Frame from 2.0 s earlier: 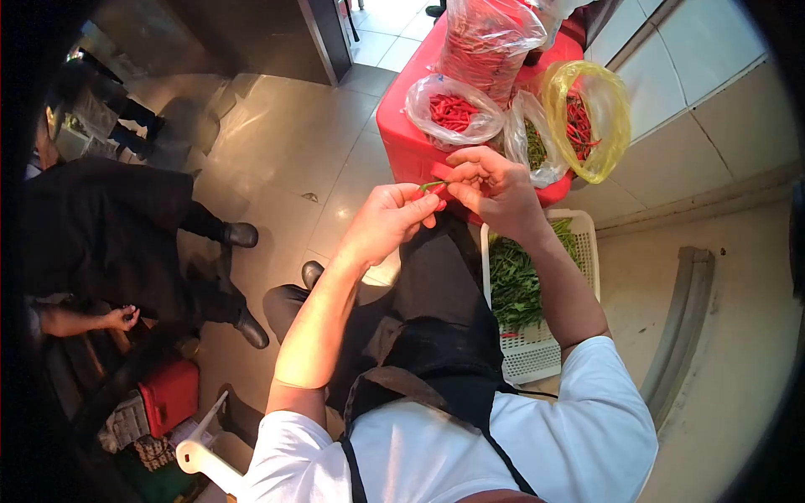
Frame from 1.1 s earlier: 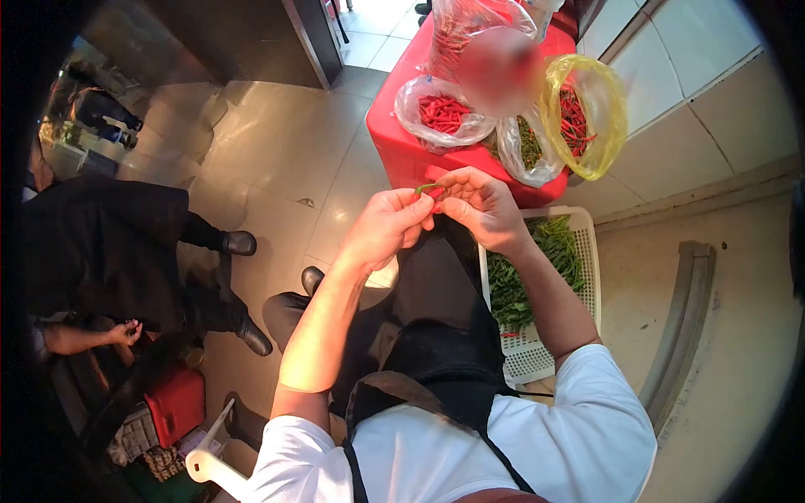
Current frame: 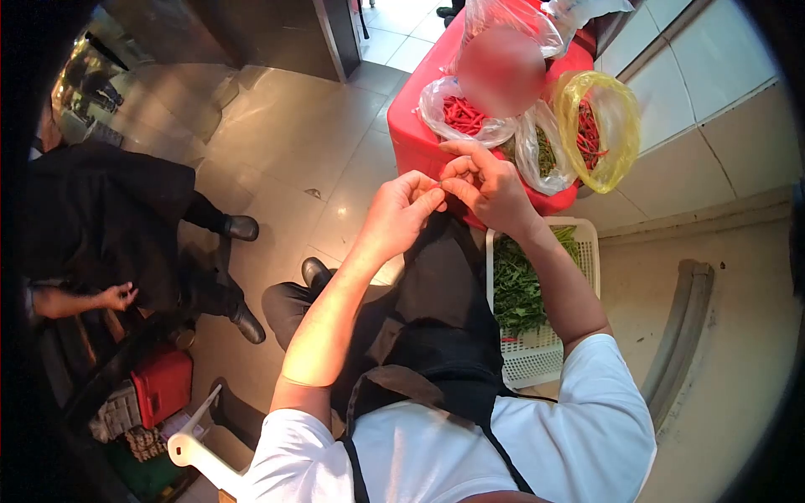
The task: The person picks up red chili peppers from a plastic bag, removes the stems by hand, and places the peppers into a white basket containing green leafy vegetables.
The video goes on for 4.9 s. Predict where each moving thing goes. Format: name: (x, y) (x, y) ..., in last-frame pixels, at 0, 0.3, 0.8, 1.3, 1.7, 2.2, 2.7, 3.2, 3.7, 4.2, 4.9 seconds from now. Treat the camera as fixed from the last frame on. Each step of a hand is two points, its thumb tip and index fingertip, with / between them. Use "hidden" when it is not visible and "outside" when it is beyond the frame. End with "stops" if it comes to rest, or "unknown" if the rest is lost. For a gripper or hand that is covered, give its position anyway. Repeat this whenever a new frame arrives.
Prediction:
clear plastic bag of destemmed red chilies: (460, 114) (460, 114) (460, 114) (464, 115) (472, 93) (468, 101) stops
single red chili pepper: (433, 189) (457, 193) hidden hidden hidden hidden hidden hidden hidden hidden hidden
handful of red chili peppers: hidden hidden hidden hidden hidden hidden hidden (599, 111) (618, 132) (495, 156) (393, 186)
left hand: (442, 190)/(441, 196) (459, 194)/(460, 197) (485, 140)/(483, 125) (449, 90)/(443, 89) (443, 44)/(445, 38) (405, 76)/(389, 79) (368, 185)/(357, 184) (375, 196)/(367, 192) (456, 215)/(454, 202) (467, 189)/(464, 170) (383, 194)/(398, 175)
right hand: (450, 183)/(446, 150) (471, 182)/(469, 157) (559, 149)/(569, 135) (492, 126)/(487, 129) (511, 98)/(512, 101) (599, 133)/(605, 124) (573, 139)/(572, 111) (592, 103)/(595, 100) (632, 114)/(622, 115) (517, 123)/(506, 128) (399, 174)/(400, 171)

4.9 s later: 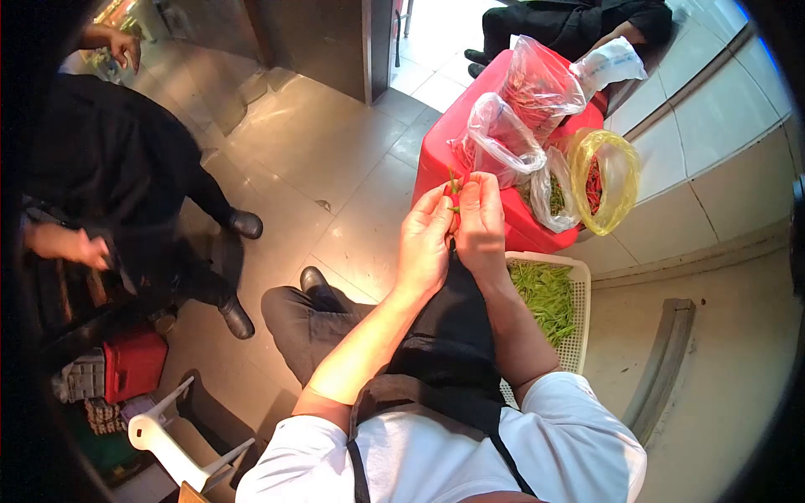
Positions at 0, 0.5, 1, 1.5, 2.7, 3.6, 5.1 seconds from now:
handful of red chili peppers: (455, 195) (451, 191) (430, 205) (431, 202) (406, 225) (420, 214) (449, 218)
left hand: (444, 201)/(457, 189) (446, 193)/(452, 186) (404, 182)/(417, 176) (439, 202)/(441, 193) (406, 222)/(418, 215) (422, 209)/(433, 196) (453, 219)/(457, 219)
right hand: (468, 185)/(465, 184) (459, 186)/(460, 193) (452, 176)/(445, 192) (445, 179)/(443, 191) (415, 245)/(411, 227) (443, 239)/(440, 221) (482, 207)/(477, 216)

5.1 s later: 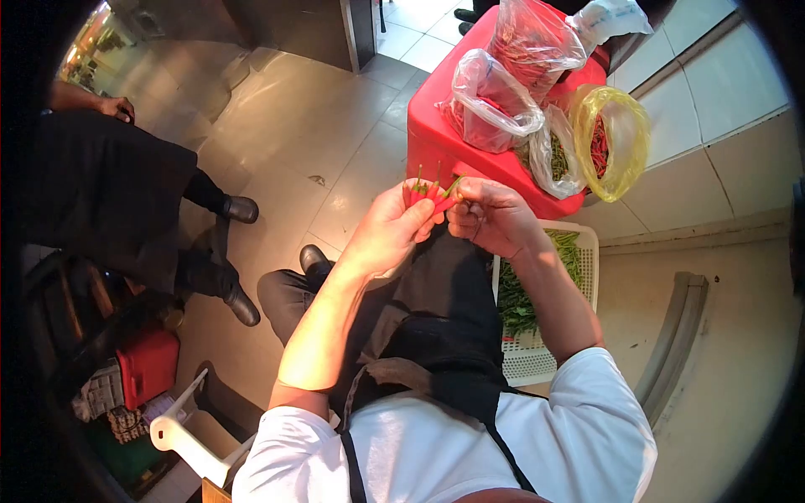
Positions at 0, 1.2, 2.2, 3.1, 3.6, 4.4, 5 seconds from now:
handful of red chili peppers: (429, 196) (471, 184) (450, 199) (465, 206) stops
left hand: (433, 197)/(440, 196) (478, 184)/(481, 188) (463, 199)/(468, 201) (474, 209)/(474, 214) (469, 213)/(470, 213) (471, 209)/(475, 204) (475, 211)/(474, 212)
right hand: (467, 181)/(461, 191) (557, 145)/(557, 140) (549, 150)/(548, 157) (480, 198)/(482, 194) (471, 200)/(473, 193) (572, 146)/(573, 132) (469, 192)/(468, 188)

